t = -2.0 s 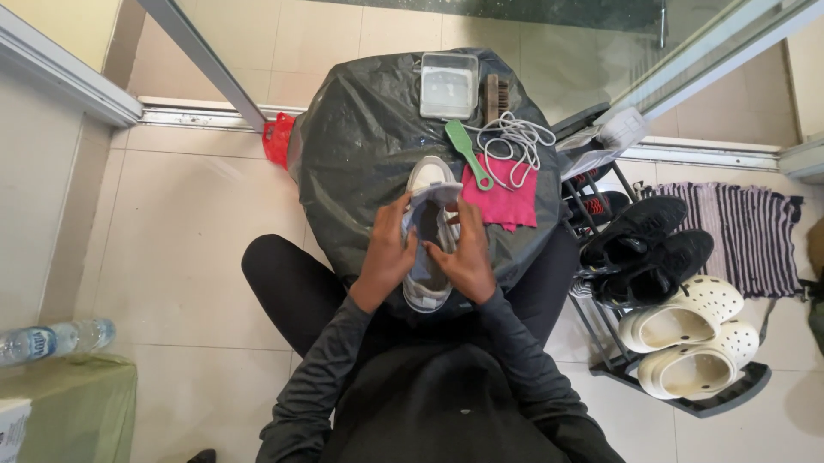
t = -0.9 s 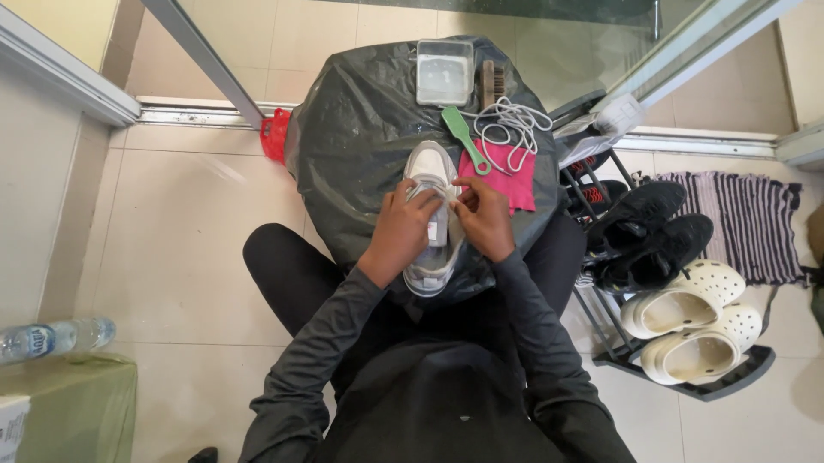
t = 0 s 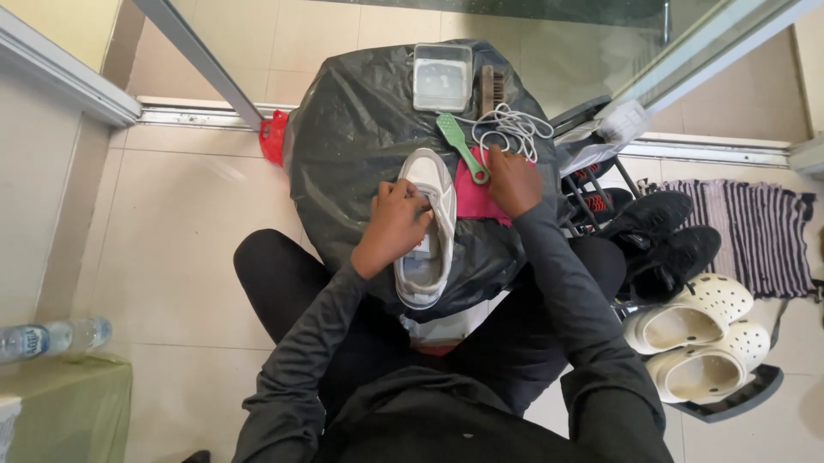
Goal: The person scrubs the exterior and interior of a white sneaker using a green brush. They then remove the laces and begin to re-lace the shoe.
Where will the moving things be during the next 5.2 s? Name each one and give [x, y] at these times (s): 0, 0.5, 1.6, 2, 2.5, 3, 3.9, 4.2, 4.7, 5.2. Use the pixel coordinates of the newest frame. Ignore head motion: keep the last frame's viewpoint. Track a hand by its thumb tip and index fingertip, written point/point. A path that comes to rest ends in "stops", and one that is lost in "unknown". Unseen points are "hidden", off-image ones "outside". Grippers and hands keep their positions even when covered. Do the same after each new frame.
white sneaker: [424, 229] [423, 228] [422, 216] [420, 209] stops
white shoelace: [511, 130] [508, 127] [500, 111] [499, 108] [502, 110] [500, 103] [501, 104] [504, 108] [504, 108] [500, 102]
left hand: [429, 218]/[425, 212] [437, 199]/[431, 200] [423, 200]/[431, 191] [428, 193]/[428, 187] [425, 188]/[426, 182] [426, 189]/[423, 185] [422, 202]/[422, 194] [426, 197]/[422, 195] [422, 189]/[422, 185] [401, 162]/[401, 155]
right hand: [495, 175]/[495, 165] [501, 174]/[489, 175] [444, 181]/[443, 177] [441, 177]/[443, 185] [443, 175]/[438, 184] [432, 176]/[425, 180] [426, 199]/[435, 196] [429, 199]/[433, 199] [438, 192]/[434, 195] [447, 173]/[432, 175]

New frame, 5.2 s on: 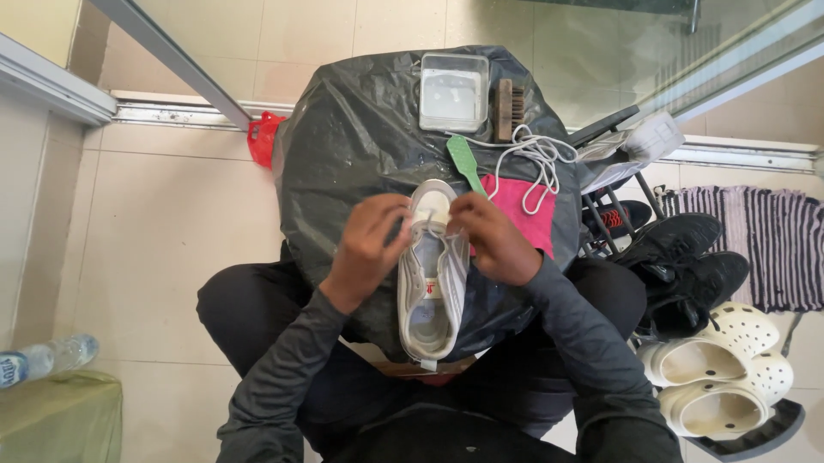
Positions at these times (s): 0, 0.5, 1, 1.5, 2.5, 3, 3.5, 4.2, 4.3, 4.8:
white sneaker: [431, 271] [433, 272] [430, 271] [427, 271] [432, 229] [428, 221] stops
white shoelace: [533, 159] [534, 160] [533, 160] [531, 157] [531, 151] [531, 144] stops
left hand: [410, 220]/[410, 213] [425, 249]/[430, 229] [412, 240]/[413, 236] [410, 243]/[410, 234] [419, 199]/[422, 186] [415, 186]/[415, 176] [407, 182]/[412, 176] [409, 190]/[412, 177] [410, 189]/[413, 179] [416, 183]/[413, 177]
right hand: [463, 229]/[445, 233] [445, 227]/[440, 222] [436, 231]/[437, 230] [421, 242]/[430, 248] [434, 199]/[442, 198] [428, 188]/[436, 189] [420, 183]/[426, 186] [422, 189]/[421, 186] stops

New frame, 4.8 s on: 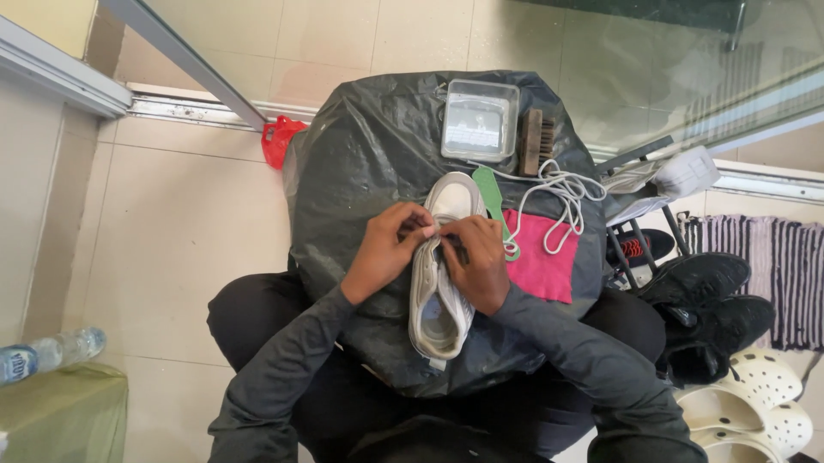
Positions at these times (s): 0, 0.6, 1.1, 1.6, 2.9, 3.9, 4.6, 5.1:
white shoelace: [558, 195] [558, 195] [559, 195] [556, 195] [546, 197] [531, 206] [520, 204] [507, 201]
left hand: [435, 227]/[432, 220] [366, 175]/[368, 178] [422, 227]/[428, 227] [351, 186]/[371, 175] [387, 192]/[386, 193] [402, 203]/[407, 189] [417, 216]/[423, 206] [421, 219]/[429, 206]
right hand: [443, 236]/[439, 233] [443, 233]/[438, 241] [442, 235]/[438, 237] [438, 241]/[435, 245] [455, 247]/[459, 248] [472, 241]/[469, 229] [486, 237]/[487, 232] [493, 217]/[496, 222]

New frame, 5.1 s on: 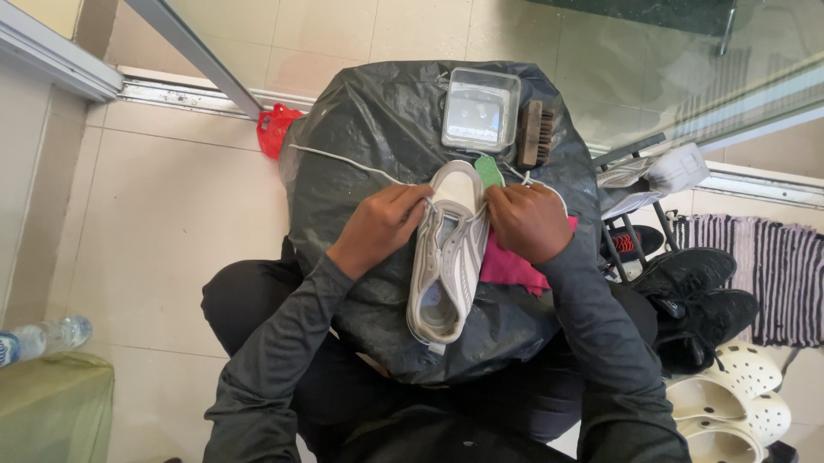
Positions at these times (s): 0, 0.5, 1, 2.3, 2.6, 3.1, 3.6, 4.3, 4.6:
white shoelace: [511, 186] [505, 182] [502, 179] [491, 178] [486, 181] [487, 218] [492, 204] [488, 186] [494, 183]
left hand: [426, 202]/[434, 189] [430, 203]/[438, 190] [427, 202]/[438, 188] [433, 205]/[444, 189] [441, 209]/[450, 189] [460, 201]/[464, 181] [439, 181]/[437, 141] [427, 209]/[435, 198] [427, 194]/[435, 190]
right hand: [496, 203]/[499, 209] [511, 191]/[500, 189] [534, 170]/[527, 162] [482, 205]/[465, 198] [475, 208]/[463, 194] [502, 198]/[502, 172] [512, 185]/[512, 160] [453, 236]/[437, 230] [450, 237]/[436, 232]

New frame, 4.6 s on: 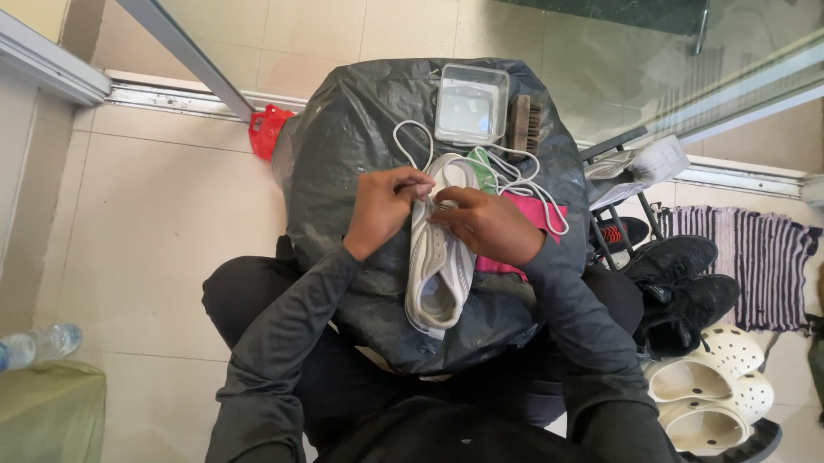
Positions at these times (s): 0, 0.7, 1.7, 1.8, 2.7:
white shoelace: [489, 171] [481, 170] [466, 178] [471, 183] [505, 169]
left hand: [425, 183]/[433, 179] [431, 192]/[436, 178] [446, 178]/[456, 166] [450, 173]/[461, 158] [488, 146]/[492, 123]
right hand: [449, 225]/[434, 219] [480, 203]/[462, 201] [465, 200]/[458, 182] [472, 188]/[468, 164] [513, 154]/[523, 135]

